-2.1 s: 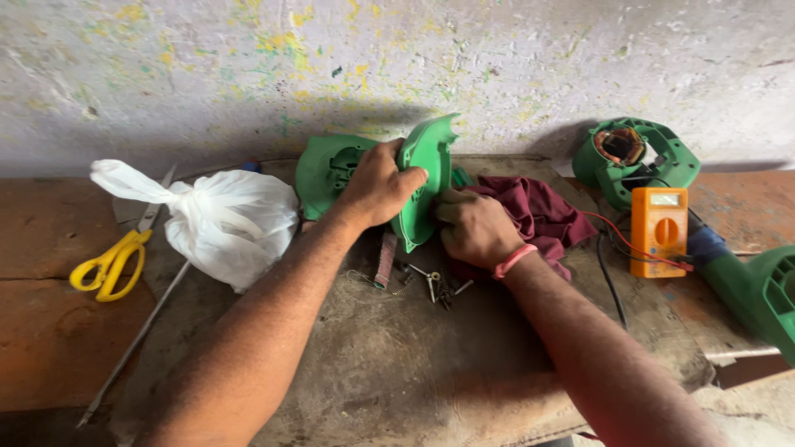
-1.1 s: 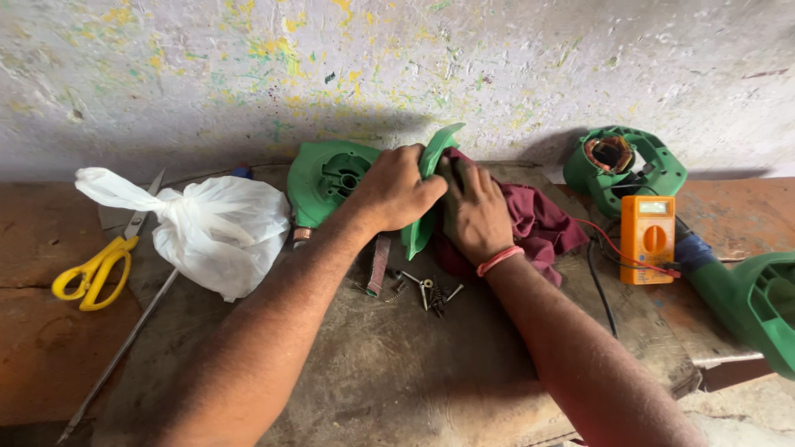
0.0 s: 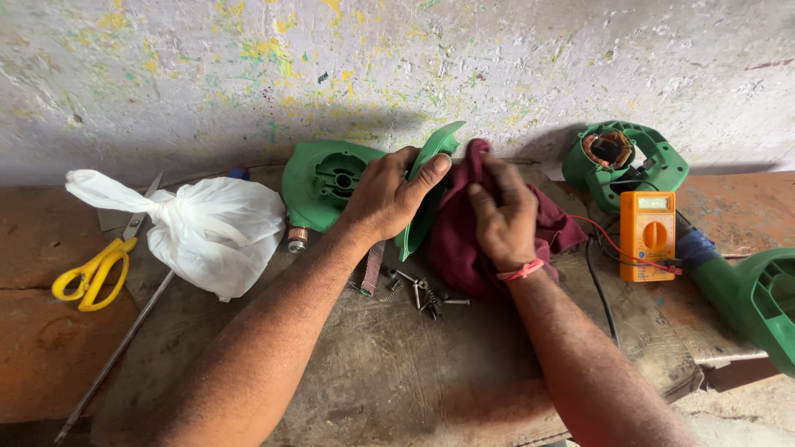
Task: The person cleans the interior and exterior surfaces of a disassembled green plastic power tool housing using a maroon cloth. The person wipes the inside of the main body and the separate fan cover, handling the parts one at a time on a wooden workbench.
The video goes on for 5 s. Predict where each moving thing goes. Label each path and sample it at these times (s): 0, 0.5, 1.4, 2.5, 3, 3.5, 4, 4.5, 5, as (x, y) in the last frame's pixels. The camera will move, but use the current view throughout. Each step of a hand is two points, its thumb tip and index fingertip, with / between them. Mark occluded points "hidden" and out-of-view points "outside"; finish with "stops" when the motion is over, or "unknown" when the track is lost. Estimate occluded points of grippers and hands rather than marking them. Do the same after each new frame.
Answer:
green plastic fan cover: (426, 186) (427, 182) (447, 191) (440, 187) (459, 188) (457, 189) (451, 207) (463, 200) (459, 200)
maroon cloth: (484, 230) (510, 225) (524, 232) (502, 215) (522, 229) (499, 224) (522, 225) (499, 239) (494, 233)
left hand: (449, 162)/(432, 175) (429, 154)/(415, 179) (454, 210)/(442, 187) (445, 210)/(438, 186) (457, 226)/(443, 198) (460, 218)/(444, 194) (458, 228)/(453, 191) (453, 234)/(455, 193) (440, 233)/(456, 195)
right hand: (470, 190)/(477, 160) (417, 253)/(404, 245) (456, 183)/(467, 149) (535, 153)/(525, 166) (482, 165)/(469, 161) (546, 157)/(531, 168) (469, 179)/(456, 168) (504, 150)/(487, 147) (509, 158)/(487, 158)

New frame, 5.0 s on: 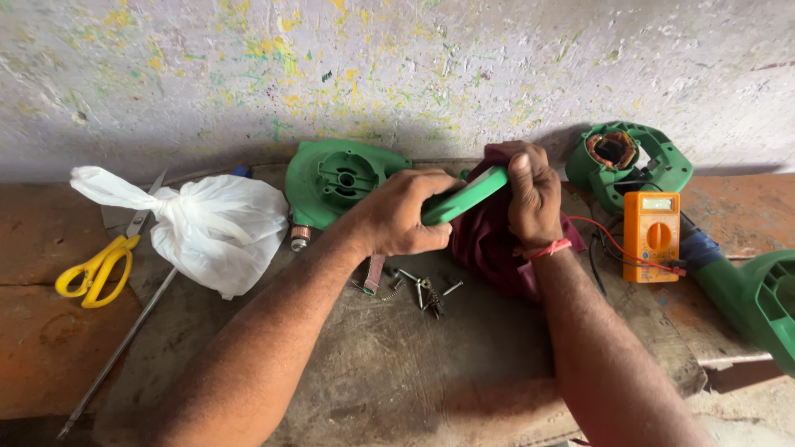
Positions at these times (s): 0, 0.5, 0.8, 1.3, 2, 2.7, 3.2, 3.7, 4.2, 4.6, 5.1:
green plastic fan cover: (465, 197) (439, 185) (428, 183) (433, 189) (430, 192) (429, 194) (431, 192) (427, 193) (432, 192) (441, 182) (454, 185)
maroon cloth: (499, 231) (511, 221) (513, 219) (503, 220) (528, 213) (524, 213) (523, 214) (521, 213) (508, 232) (512, 227) (492, 236)
left hand: (446, 231)/(462, 192) (422, 208)/(434, 171) (414, 185)/(413, 171) (431, 164)/(426, 172) (444, 159)/(434, 173) (445, 163)/(431, 177) (444, 162)/(429, 178) (442, 159)/(429, 175) (445, 159)/(427, 185) (462, 173)/(440, 188) (482, 186)/(455, 191)
right hand: (516, 155)/(493, 155) (571, 146)/(558, 166) (582, 155)/(592, 142) (551, 148)/(556, 146) (459, 185)/(456, 158) (456, 204)/(455, 168) (457, 213)/(451, 202) (444, 211)/(450, 181) (475, 216)/(460, 209) (466, 174)/(473, 155) (488, 160)/(495, 155)

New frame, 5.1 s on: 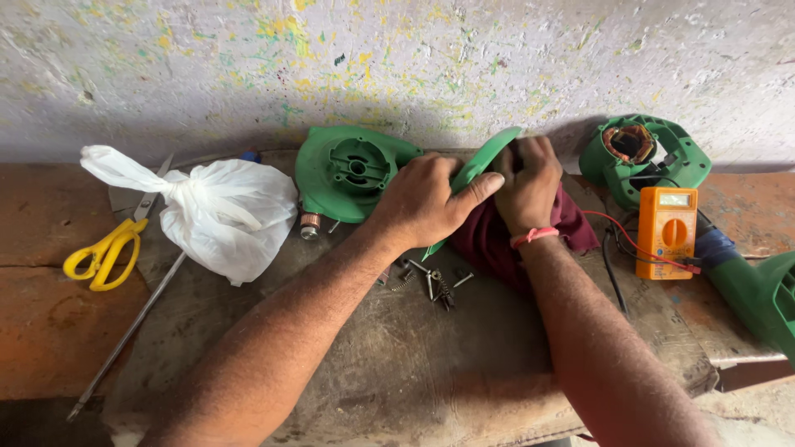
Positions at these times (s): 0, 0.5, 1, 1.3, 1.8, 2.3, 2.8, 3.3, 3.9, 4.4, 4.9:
green plastic fan cover: (470, 178) (462, 178) (463, 180) (454, 179) (454, 187) (444, 186) (445, 184) (447, 178) (442, 183) (439, 178) (445, 182)
maroon cloth: (504, 231) (505, 232) (511, 232) (529, 225) (509, 224) (539, 215) (510, 229) (536, 213) stops
left hand: (499, 179)/(470, 184) (490, 180)/(465, 185) (495, 178)/(477, 177) (477, 167)/(459, 180) (465, 155)/(442, 182) (458, 150)/(432, 182) (462, 154)/(439, 179) (471, 156)/(471, 130) (461, 155)/(457, 153) (452, 156)/(450, 158) (449, 150)/(438, 168)
right hand: (502, 154)/(510, 148) (494, 159)/(502, 152) (490, 170)/(494, 157) (476, 187)/(472, 177) (525, 163)/(534, 157) (464, 213)/(469, 198) (497, 200)/(480, 188) (456, 196)/(460, 149) (459, 186)/(457, 146) (451, 215)/(435, 186) (456, 237)/(450, 231)

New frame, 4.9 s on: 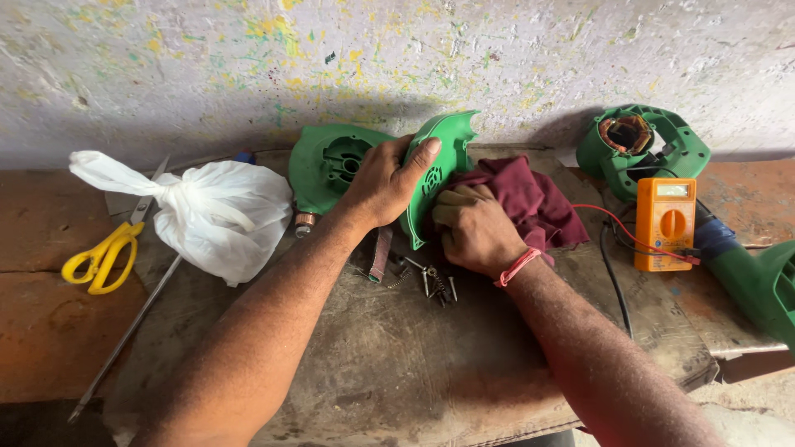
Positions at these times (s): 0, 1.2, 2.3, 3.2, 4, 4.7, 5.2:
green plastic fan cover: (435, 176) (437, 176) (478, 159) (424, 135) (454, 153) (466, 154) (475, 162)
maroon cloth: (522, 205) (500, 216) (508, 252) (502, 218) (504, 209) (497, 225) (498, 232)
left hand: (436, 144)/(428, 163) (439, 146)/(430, 163) (473, 244)/(495, 178) (408, 129)/(393, 134) (443, 186)/(442, 124) (450, 187)/(442, 141) (455, 193)/(452, 153)
right hand: (449, 232)/(442, 226) (529, 187)/(512, 173) (525, 169)/(513, 146) (540, 156)/(554, 162) (460, 180)/(464, 166) (494, 161)/(488, 156) (501, 156)/(497, 161)

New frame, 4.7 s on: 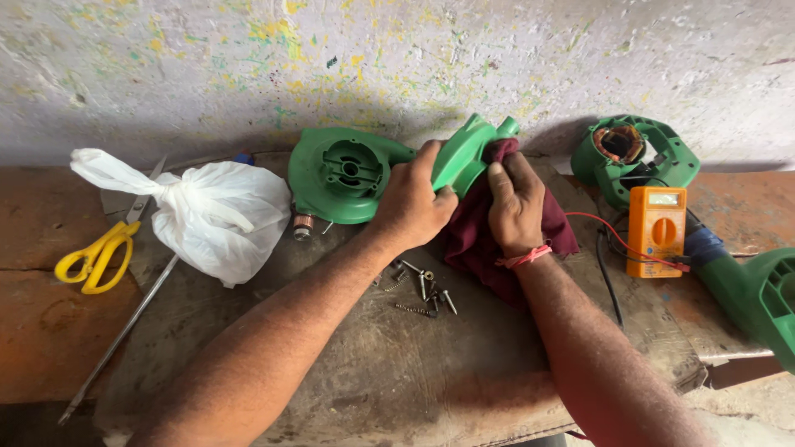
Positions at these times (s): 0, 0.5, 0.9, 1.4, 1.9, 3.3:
green plastic fan cover: (467, 159) (475, 167) stops
maroon cloth: (497, 230) (498, 237) (498, 233) (508, 218) (496, 235) (497, 234)
left hand: (450, 191)/(443, 145) (455, 197)/(453, 158) (454, 200)/(451, 157) (454, 201)/(461, 158) (451, 199)/(453, 158) (452, 201)/(452, 160)
right hand: (495, 167)/(489, 161) (502, 162)/(497, 166) (523, 155)/(517, 166) (475, 176)/(483, 156) (518, 151)/(520, 154) (509, 159)/(516, 156)

